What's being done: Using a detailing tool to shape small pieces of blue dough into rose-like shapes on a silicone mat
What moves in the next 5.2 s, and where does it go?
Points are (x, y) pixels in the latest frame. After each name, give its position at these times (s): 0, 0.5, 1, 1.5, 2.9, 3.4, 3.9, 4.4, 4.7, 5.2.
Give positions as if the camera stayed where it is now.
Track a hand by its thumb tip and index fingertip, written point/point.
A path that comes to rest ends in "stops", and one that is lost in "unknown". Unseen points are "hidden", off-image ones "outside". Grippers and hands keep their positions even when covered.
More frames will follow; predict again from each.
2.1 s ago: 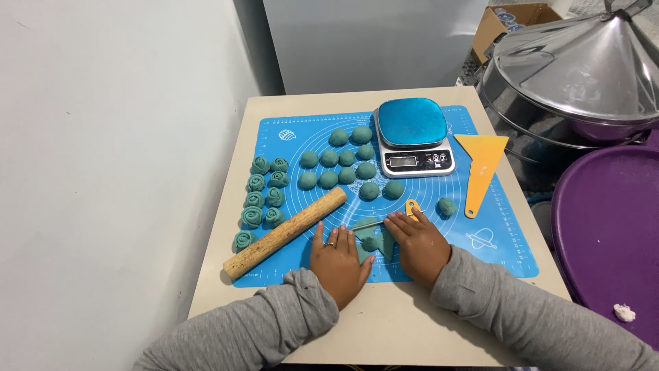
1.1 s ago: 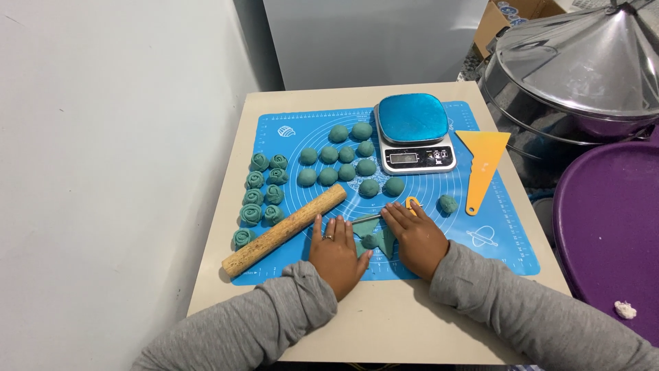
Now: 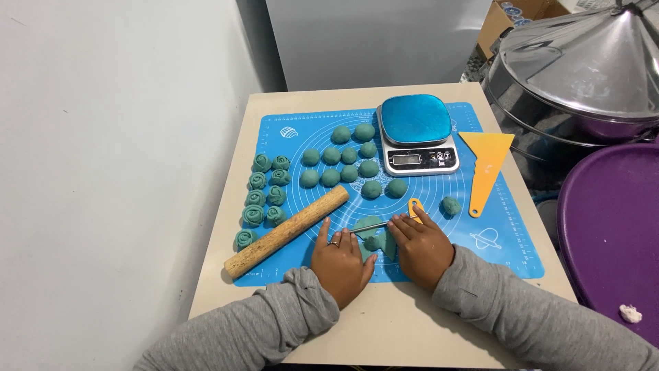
thin metal detailing rod: (371, 227) (369, 218) (378, 219) (389, 226) (387, 237) (392, 238) (397, 239) (391, 245) (396, 244) (399, 247)
left hand: (376, 255)/(356, 238) (372, 245)/(349, 217) (357, 229)/(364, 223) (382, 272)/(381, 266) (379, 276)/(385, 254) (383, 281)/(388, 253) (387, 284)/(393, 260) (386, 282)/(388, 256) (393, 286)/(395, 259) (388, 278)/(397, 255)
right hand: (398, 241)/(385, 225) (398, 224)/(383, 206) (415, 208)/(398, 207) (399, 224)/(387, 222) (408, 241)/(380, 228) (416, 238)/(387, 230) (425, 236)/(394, 232) (414, 240)/(386, 234) (429, 245)/(395, 235) (413, 243)/(396, 232)

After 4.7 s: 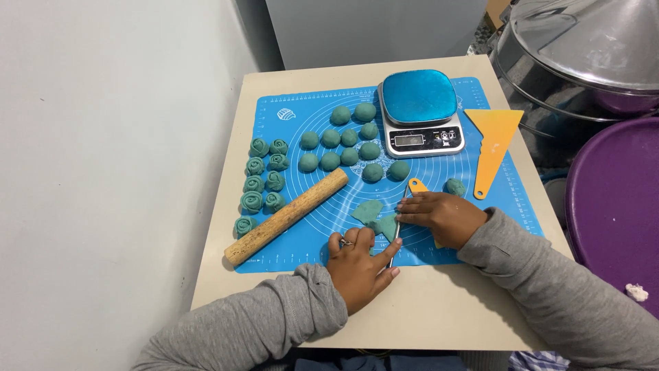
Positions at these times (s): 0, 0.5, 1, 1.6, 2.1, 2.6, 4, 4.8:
thin metal detailing rod: (397, 229) (400, 233) (427, 251) (405, 253) stops
left hand: (394, 270)/(397, 242) (390, 262)/(399, 239) (349, 212)/(356, 206) (359, 213)/(357, 210) (362, 211)/(361, 199) (367, 217)/(368, 201) (372, 218)/(374, 218) (371, 217)/(373, 214)
right hand: (432, 227)/(397, 218) (416, 225)/(398, 215) (411, 215)/(415, 214) (400, 210)/(395, 206) (395, 210)/(388, 201) (388, 215)/(376, 210) stops

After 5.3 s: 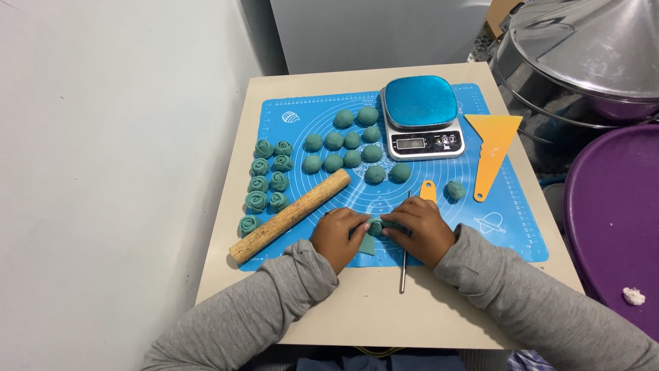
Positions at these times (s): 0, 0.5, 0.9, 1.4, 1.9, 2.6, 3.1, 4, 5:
left hand: (368, 221)/(371, 217) (374, 229)/(365, 225) (367, 226)/(362, 229) (374, 228)/(371, 218) (373, 231)/(370, 218) (367, 228)/(374, 216) stops
right hand: (387, 229)/(384, 217) (384, 227)/(383, 221) (384, 236)/(382, 236) (383, 227)/(385, 224) (386, 225)/(380, 217) stops

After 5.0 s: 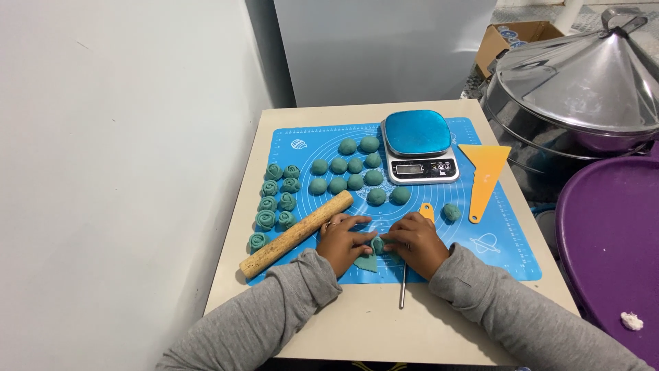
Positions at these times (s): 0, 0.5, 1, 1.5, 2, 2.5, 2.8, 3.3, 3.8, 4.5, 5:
left hand: (373, 248)/(379, 233) (373, 243)/(377, 237) (372, 244)/(376, 237) (373, 246)/(378, 236) (374, 250)/(380, 236) (373, 250)/(379, 235) (373, 252)/(379, 235) (365, 242)/(373, 229) (366, 237)/(372, 228) (374, 248)/(374, 236) (374, 251)/(369, 245)
right hand: (388, 243)/(383, 238) (388, 243)/(383, 239) (388, 244)/(383, 241) (387, 247)/(384, 243) (385, 250)/(384, 242) (390, 244)/(385, 240) (405, 253)/(403, 246) (403, 236)/(403, 230) (398, 239)/(397, 234) (396, 235)/(388, 220) (401, 246)/(383, 225)

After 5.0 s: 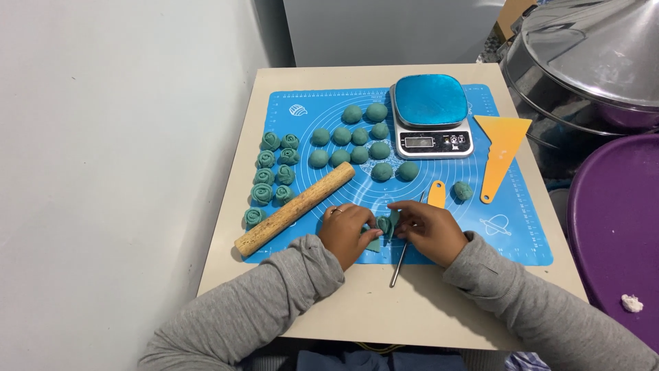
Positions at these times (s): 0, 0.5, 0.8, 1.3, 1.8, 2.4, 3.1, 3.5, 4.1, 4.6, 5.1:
left hand: (378, 230)/(373, 224) (393, 241)/(374, 233) (386, 232)/(373, 231) (384, 233)/(372, 229) (383, 235)/(375, 216) (383, 233)/(377, 214) (378, 231)/(375, 217) (379, 231)/(380, 213) (379, 231)/(374, 221) (379, 228)/(375, 219) (373, 227)/(373, 221)
right hand: (407, 228)/(390, 204) (394, 223)/(383, 202) (393, 227)/(387, 206) (390, 225)/(380, 210) (393, 217)/(380, 206) (390, 210)/(388, 199) (390, 232)/(381, 212) (390, 235)/(382, 205) (394, 231)/(388, 210) stops

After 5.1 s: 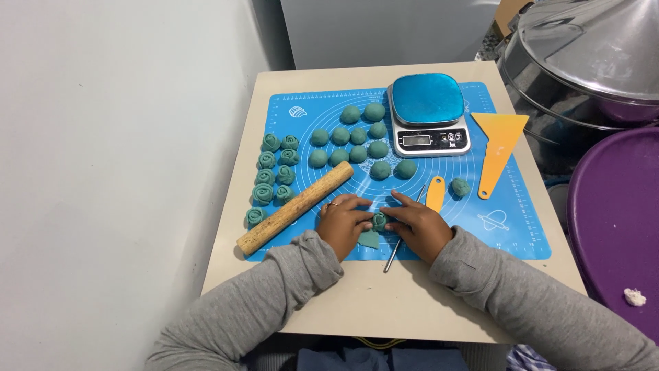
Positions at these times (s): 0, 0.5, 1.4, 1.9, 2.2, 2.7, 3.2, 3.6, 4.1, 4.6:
thin metal detailing rod: (406, 228) (425, 234) (402, 237) stops
left hand: (372, 224)/(373, 218) (354, 231)/(350, 229) (357, 217)/(355, 208) (353, 223)/(368, 210) (361, 226)/(380, 202) (371, 222)/(381, 211) (371, 215)/(380, 211) (367, 213)/(375, 213) stops
right hand: (390, 225)/(383, 209) (397, 225)/(388, 208) (368, 252)/(380, 237) (372, 238)/(380, 234) (378, 233)/(381, 232) (376, 241)/(388, 232) (384, 231)/(384, 225) (387, 229)/(376, 220) (386, 236)/(375, 228) (390, 232)/(383, 229)

